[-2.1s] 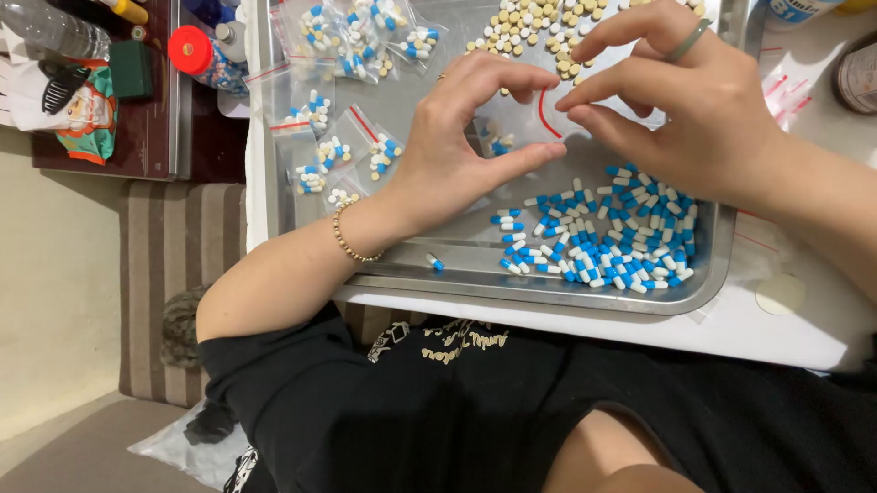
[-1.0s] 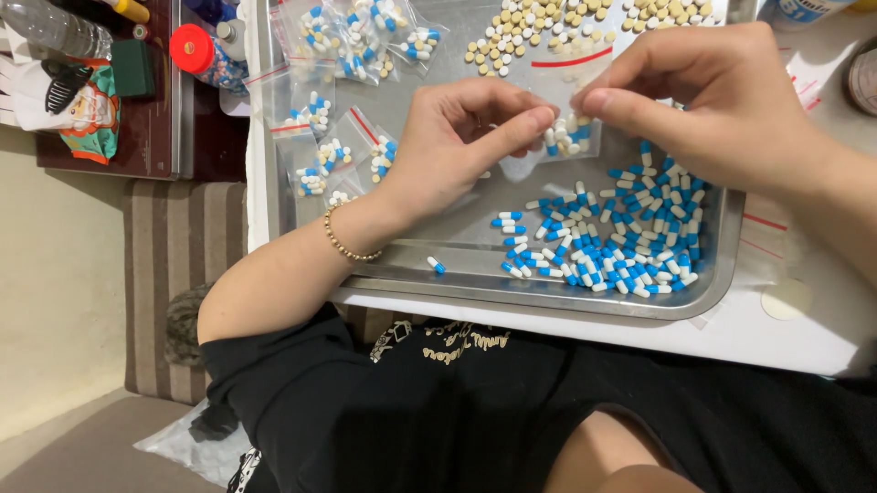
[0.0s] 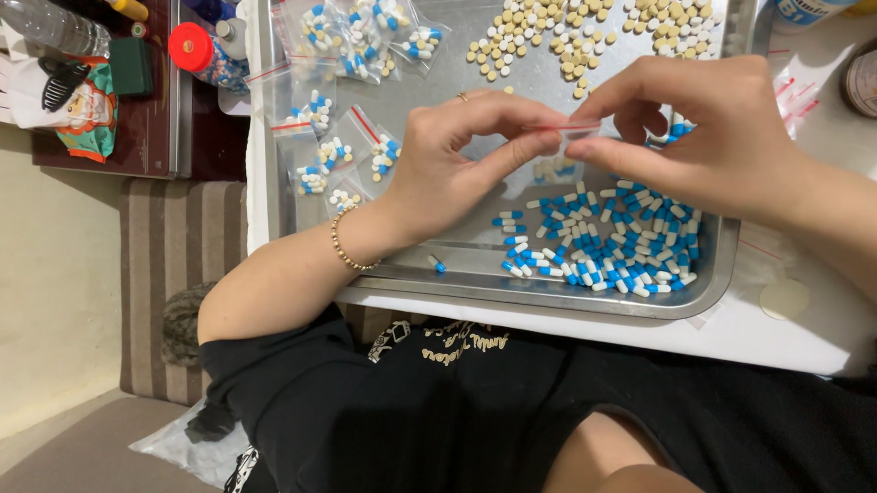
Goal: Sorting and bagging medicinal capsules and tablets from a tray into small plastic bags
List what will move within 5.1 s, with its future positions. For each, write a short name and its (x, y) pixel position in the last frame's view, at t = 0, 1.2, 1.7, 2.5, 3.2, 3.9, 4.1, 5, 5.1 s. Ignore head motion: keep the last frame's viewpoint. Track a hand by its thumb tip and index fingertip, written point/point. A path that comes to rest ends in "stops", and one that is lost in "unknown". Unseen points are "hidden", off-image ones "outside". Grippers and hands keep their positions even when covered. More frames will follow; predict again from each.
red-striped zip bag filled with pills: (559, 152) hidden hidden (390, 10) stops
small clear zip bag with red seal: hidden hidden hidden (782, 246) (813, 227) (815, 249) (626, 261) (576, 148) (576, 165)
right hand: (572, 147)/(586, 130) (696, 86)/(680, 60) unknown

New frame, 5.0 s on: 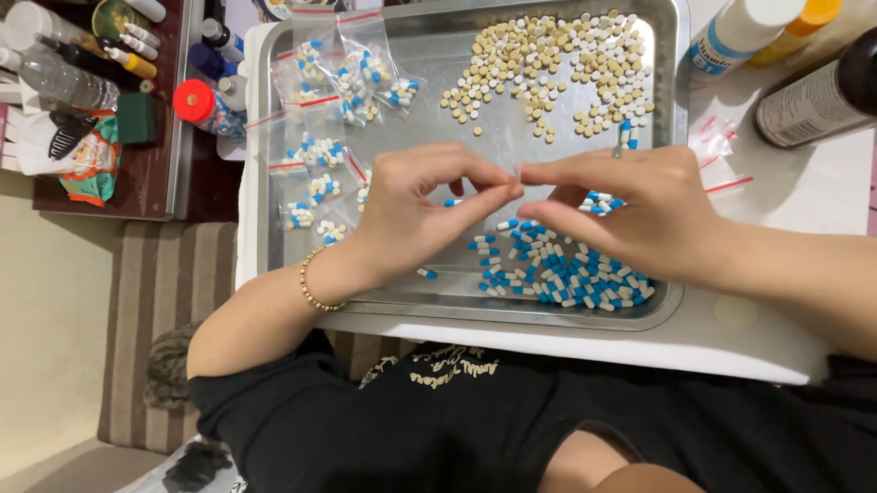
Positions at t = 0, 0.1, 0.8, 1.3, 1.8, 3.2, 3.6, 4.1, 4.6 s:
small clear zip bag with red seal: (518, 162) (520, 176) (508, 168) (497, 183) (522, 207) hidden hidden (496, 162) (484, 179)
left hand: (515, 192)/(513, 193) (521, 205)/(518, 203) (505, 194)/(506, 182) (514, 217)/(512, 215) (521, 225)/(499, 234) (545, 232)/(559, 205) (543, 260)/(568, 244) (508, 191)/(490, 126) (505, 208)/(494, 143)
right hand: (528, 215)/(526, 174) (525, 221)/(526, 191) (534, 209)/(524, 181) (521, 229)/(518, 209) (528, 217)/(545, 223) (543, 227)/(536, 215) (545, 232)/(565, 246) outside/(739, 373) outside/(780, 386)

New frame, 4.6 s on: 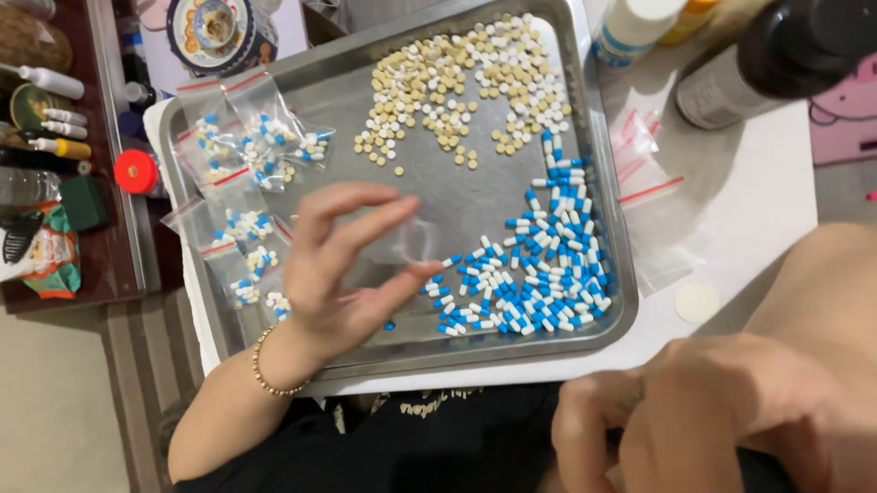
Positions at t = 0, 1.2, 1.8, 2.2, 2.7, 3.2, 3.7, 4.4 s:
small clear zip bag with red seal: (408, 242) (430, 261) (434, 263) stops
left hand: (438, 267)/(406, 209) (446, 289)/(447, 233) (454, 286)/(451, 234) stops
right hand: outside (699, 408)/(697, 423) (688, 407)/(693, 422) (684, 409)/(691, 420) (679, 409)/(693, 420) stops

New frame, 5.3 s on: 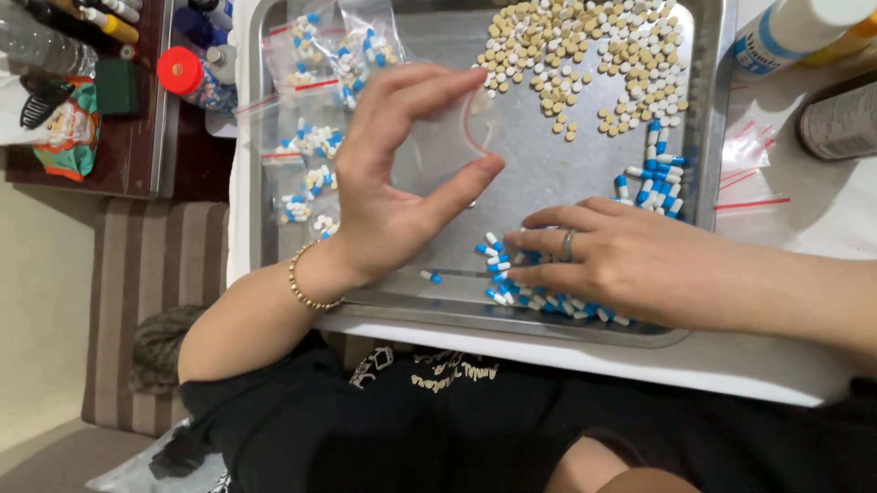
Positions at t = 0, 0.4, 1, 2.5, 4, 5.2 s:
small clear zip bag with red seal: (449, 134) (477, 153) (502, 184) (500, 167) (498, 174) (513, 183)
left hand: (496, 152)/(471, 81) (516, 176)/(506, 107) (533, 211)/(537, 152) (534, 199)/(527, 134) (531, 197)/(526, 139) (541, 216)/(543, 157)
right hand: (561, 284)/(515, 274) (572, 251)/(549, 247) (586, 182)/(567, 175) (558, 182)/(552, 183) (590, 197)/(565, 183) (599, 169)/(593, 178)

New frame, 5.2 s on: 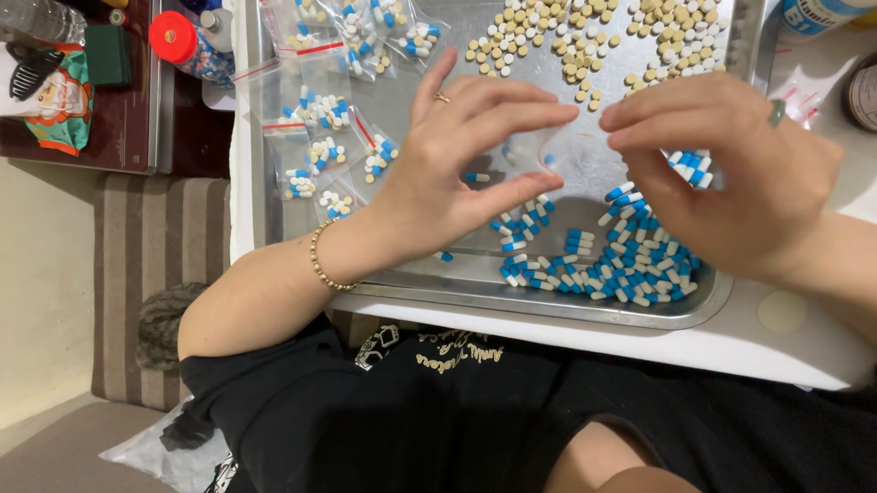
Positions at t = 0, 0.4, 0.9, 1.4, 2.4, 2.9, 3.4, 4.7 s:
small clear zip bag with red seal: (530, 148) (500, 100) (495, 89) (501, 93) (524, 148) (490, 70) (471, 53) (505, 117)
left hand: (560, 183)/(565, 117) (497, 88)/(515, 44) (498, 83)/(510, 35) (508, 91)/(517, 43) (555, 184)/(558, 116) (506, 92)/(500, 20) (488, 77)/(477, 18) (539, 145)/(537, 75)
right hand: (627, 130)/(621, 140) (571, 205)/(503, 197) (571, 225)/(527, 209) (581, 218)/(537, 221) (597, 169)/(601, 165) (679, 32)/(660, 15) (586, 49)/(553, 28) (569, 105)/(566, 93)

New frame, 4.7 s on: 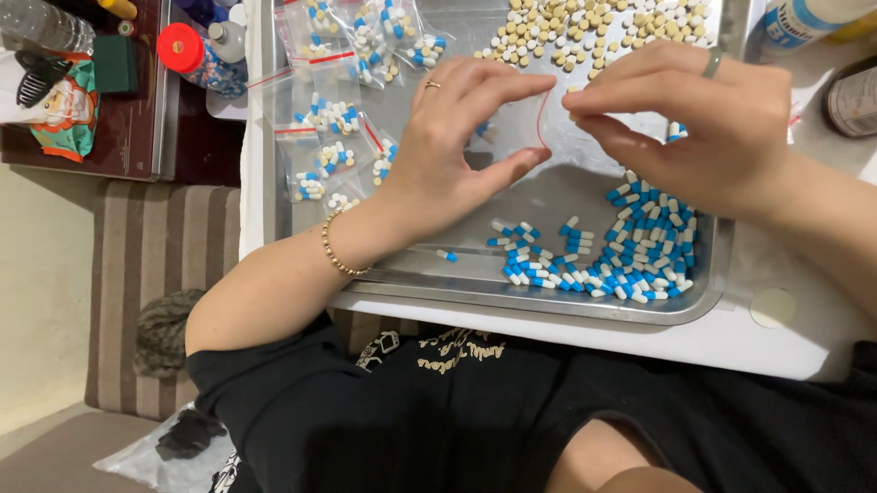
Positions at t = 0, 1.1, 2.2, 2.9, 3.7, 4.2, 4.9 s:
small clear zip bag with red seal: (515, 123) (517, 124) (539, 146) (537, 128) (524, 118) (537, 117) (541, 152)
left hand: (546, 150)/(546, 85) (549, 151)/(549, 86) (558, 174)/(564, 103) (533, 128)/(557, 75) (520, 108)/(546, 63) (546, 146)/(550, 82) (556, 184)/(566, 120)
right hand: (576, 113)/(574, 101) (630, 69)/(593, 25) (595, 100)/(613, 48) (619, 42)/(623, 59) (631, 89)/(597, 21) (626, 84)/(605, 5) (581, 129)/(645, 23)

